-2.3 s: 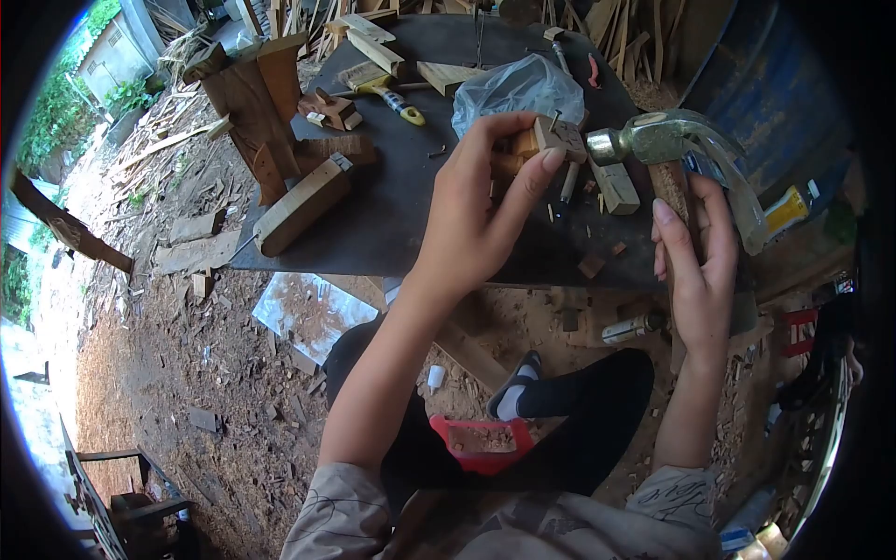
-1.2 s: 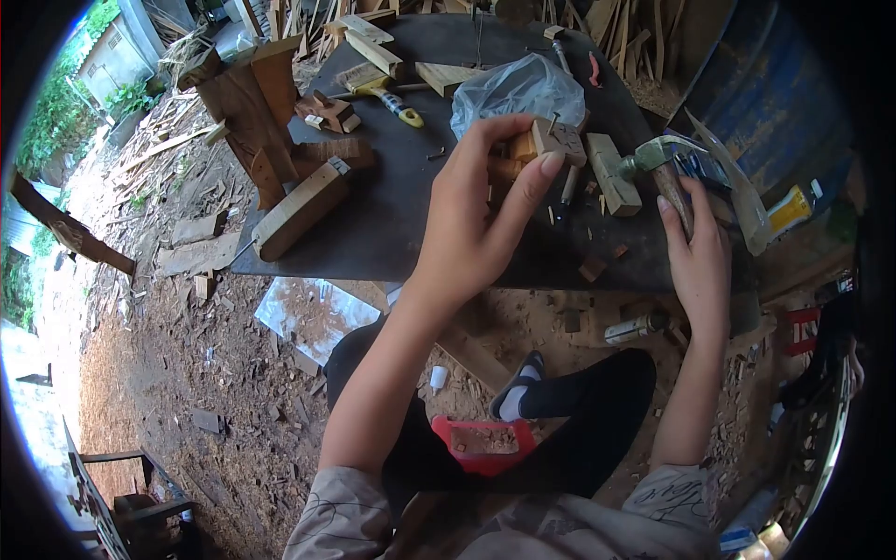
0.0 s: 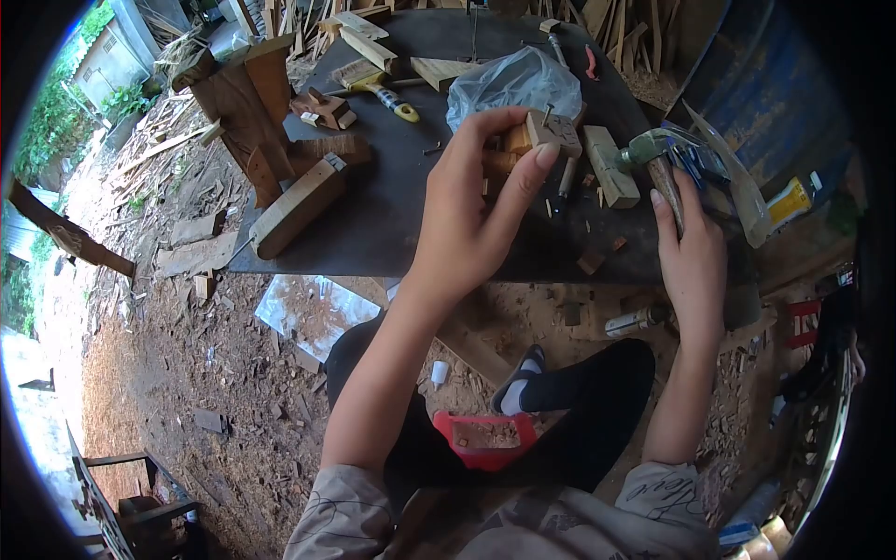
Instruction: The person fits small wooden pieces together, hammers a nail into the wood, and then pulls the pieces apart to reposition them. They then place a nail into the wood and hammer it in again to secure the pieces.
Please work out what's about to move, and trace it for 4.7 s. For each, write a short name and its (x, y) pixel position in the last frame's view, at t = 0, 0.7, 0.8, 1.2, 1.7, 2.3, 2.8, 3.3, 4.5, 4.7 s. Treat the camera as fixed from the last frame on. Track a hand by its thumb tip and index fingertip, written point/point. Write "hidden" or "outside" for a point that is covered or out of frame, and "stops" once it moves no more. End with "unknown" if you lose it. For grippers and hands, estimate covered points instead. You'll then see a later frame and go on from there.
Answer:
claw hammer with wooden handle: (664, 178) (663, 179) (663, 180) (662, 179) (662, 180) (664, 180) (663, 180) (662, 180) (736, 69) (682, 88)
orange-brown carved wooden piece: (508, 148) (528, 148) (526, 147) (504, 147) stops
left hand: (551, 159)/(519, 120) (566, 160)/(537, 117) (564, 158)/(534, 120) (546, 157)/(515, 119) unknown
right hand: (662, 193)/(671, 170) (660, 194)/(670, 171) (660, 194)/(670, 171) (661, 195)/(670, 173) (662, 195)/(671, 173) (661, 194)/(670, 173) (661, 195)/(669, 173) (662, 196)/(669, 173) (714, 83)/(704, 37) (676, 101)/(676, 38)

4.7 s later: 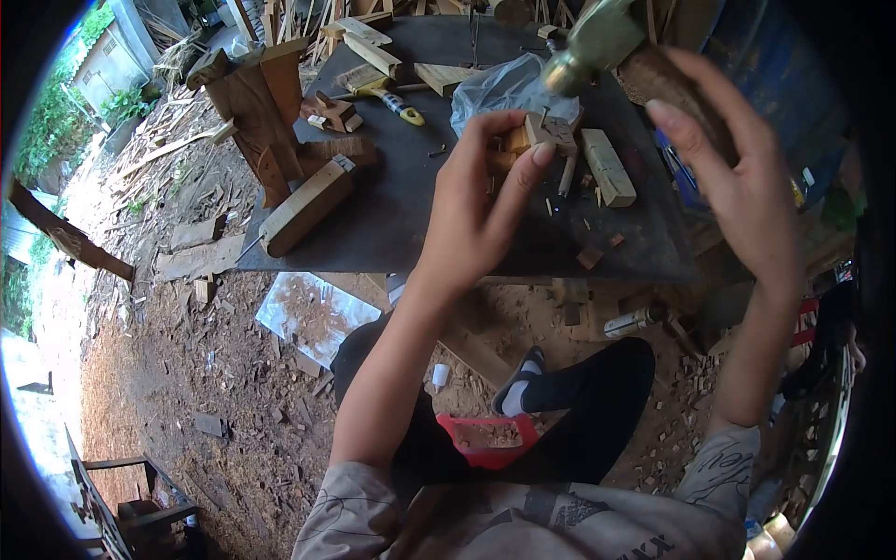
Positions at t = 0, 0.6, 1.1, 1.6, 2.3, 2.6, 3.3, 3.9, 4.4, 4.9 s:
claw hammer with wooden handle: (672, 91) (697, 62) (655, 90) (705, 70) (726, 67) (651, 97) (673, 68) (715, 70) (674, 69) (692, 74)
left hand: (545, 156)/(523, 123) (541, 155)/(519, 123) (540, 154)/(521, 123) (542, 155)/(518, 123) (540, 153)/(517, 120) (538, 152)/(518, 125) (541, 151)/(519, 118) (534, 150)/(520, 117) (536, 150)/(519, 118) (527, 145)/(513, 115)
right hand: (667, 103)/(667, 44) (691, 84)/(678, 38) (645, 116)/(640, 61) (704, 74)/(684, 33) (720, 59)/(699, 19) (655, 105)/(644, 62) (667, 87)/(658, 37) (709, 66)/(692, 24) (672, 76)/(661, 32) (685, 78)/(670, 34)

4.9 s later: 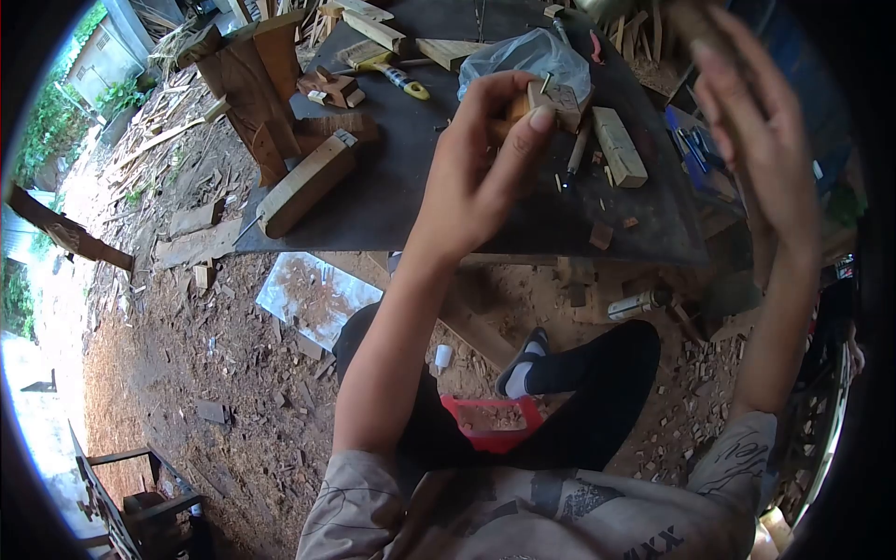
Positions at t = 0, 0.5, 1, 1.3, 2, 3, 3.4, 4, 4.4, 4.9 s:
claw hammer with wooden handle: (714, 56) (668, 65) (614, 83) (601, 84) (685, 142) (609, 154) (591, 158) (662, 157) (638, 157) (671, 153)
small wooden block with nail: (556, 102) (557, 103) (546, 97) (536, 95) (554, 148) (580, 161) (562, 162) (544, 173) stops
orange-brown carved wooden piece: (511, 118) (512, 118) (512, 126) (513, 138) (560, 154) (540, 175) (524, 180) stops
left hand: (546, 117)/(528, 86) (545, 118)/(530, 92) (533, 113)/(520, 86) (524, 115)/(509, 81) (547, 180)/(565, 117) (531, 191)/(514, 134) (509, 203)/(493, 147) (487, 213)/(455, 168) (488, 214)/(458, 169) (543, 198)/(523, 121)
right hand: (709, 58)/(690, 15) (657, 71)/(640, 43) (556, 120)/(565, 70) (550, 115)/(559, 71) (642, 156)/(652, 127) (586, 185)/(603, 155) (570, 184)/(585, 150) (661, 194)/(668, 134) (641, 192)/(647, 126) (666, 185)/(674, 126)

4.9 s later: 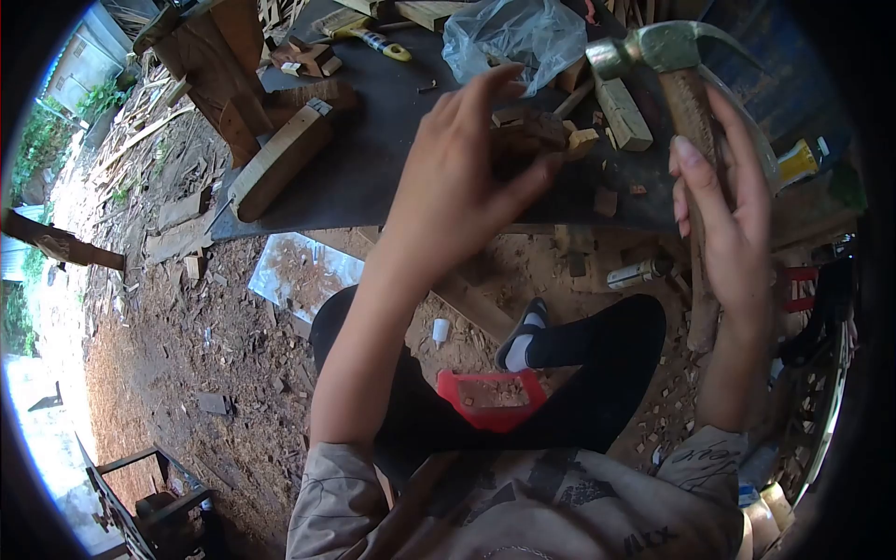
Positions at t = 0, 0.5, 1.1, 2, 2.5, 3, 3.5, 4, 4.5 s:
claw hammer with wooden handle: (687, 112) (679, 112) (708, 79) (710, 71) (709, 73) (695, 83) (712, 86) (716, 77) (724, 73)
left hand: (544, 159)/(518, 74) (550, 150)/(523, 83) (546, 148)/(516, 80) (547, 150)/(502, 79) (546, 149)/(512, 83) (547, 153)/(518, 109) (550, 153)/(518, 129) stops
right hand: (685, 146)/(688, 84) (678, 146)/(680, 83) (703, 88)/(694, 33) (693, 63)/(702, 29) (703, 85)/(695, 36) (686, 97)/(683, 47) (706, 86)/(699, 43) (703, 76)/(700, 33) (719, 72)/(720, 32)

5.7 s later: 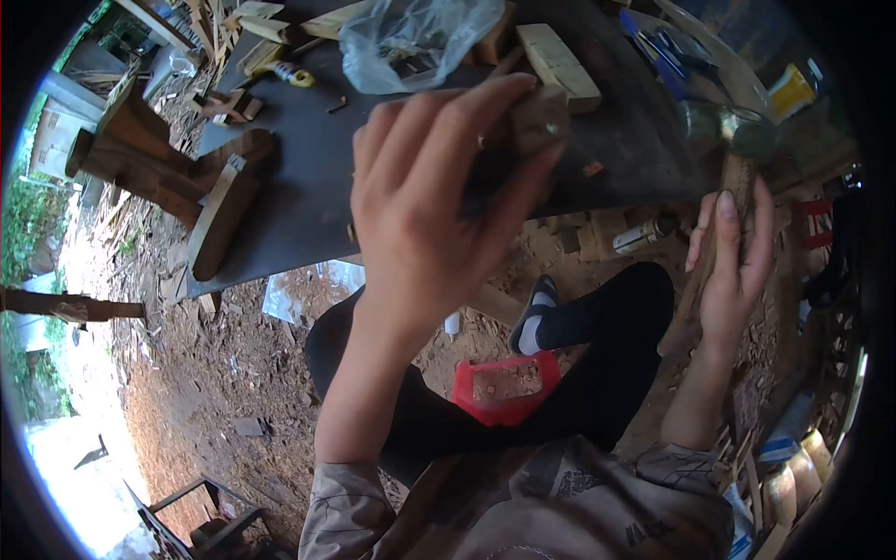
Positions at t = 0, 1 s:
claw hammer with wooden handle: (734, 189) (716, 223)
small wooden block with nail: (539, 120) (658, 149)
orange-brown carved wooden piece: (469, 161) (521, 142)
left hand: (530, 149)/(519, 85) (654, 161)/(668, 110)
right hand: (729, 197)/(730, 156) (704, 241)/(723, 203)

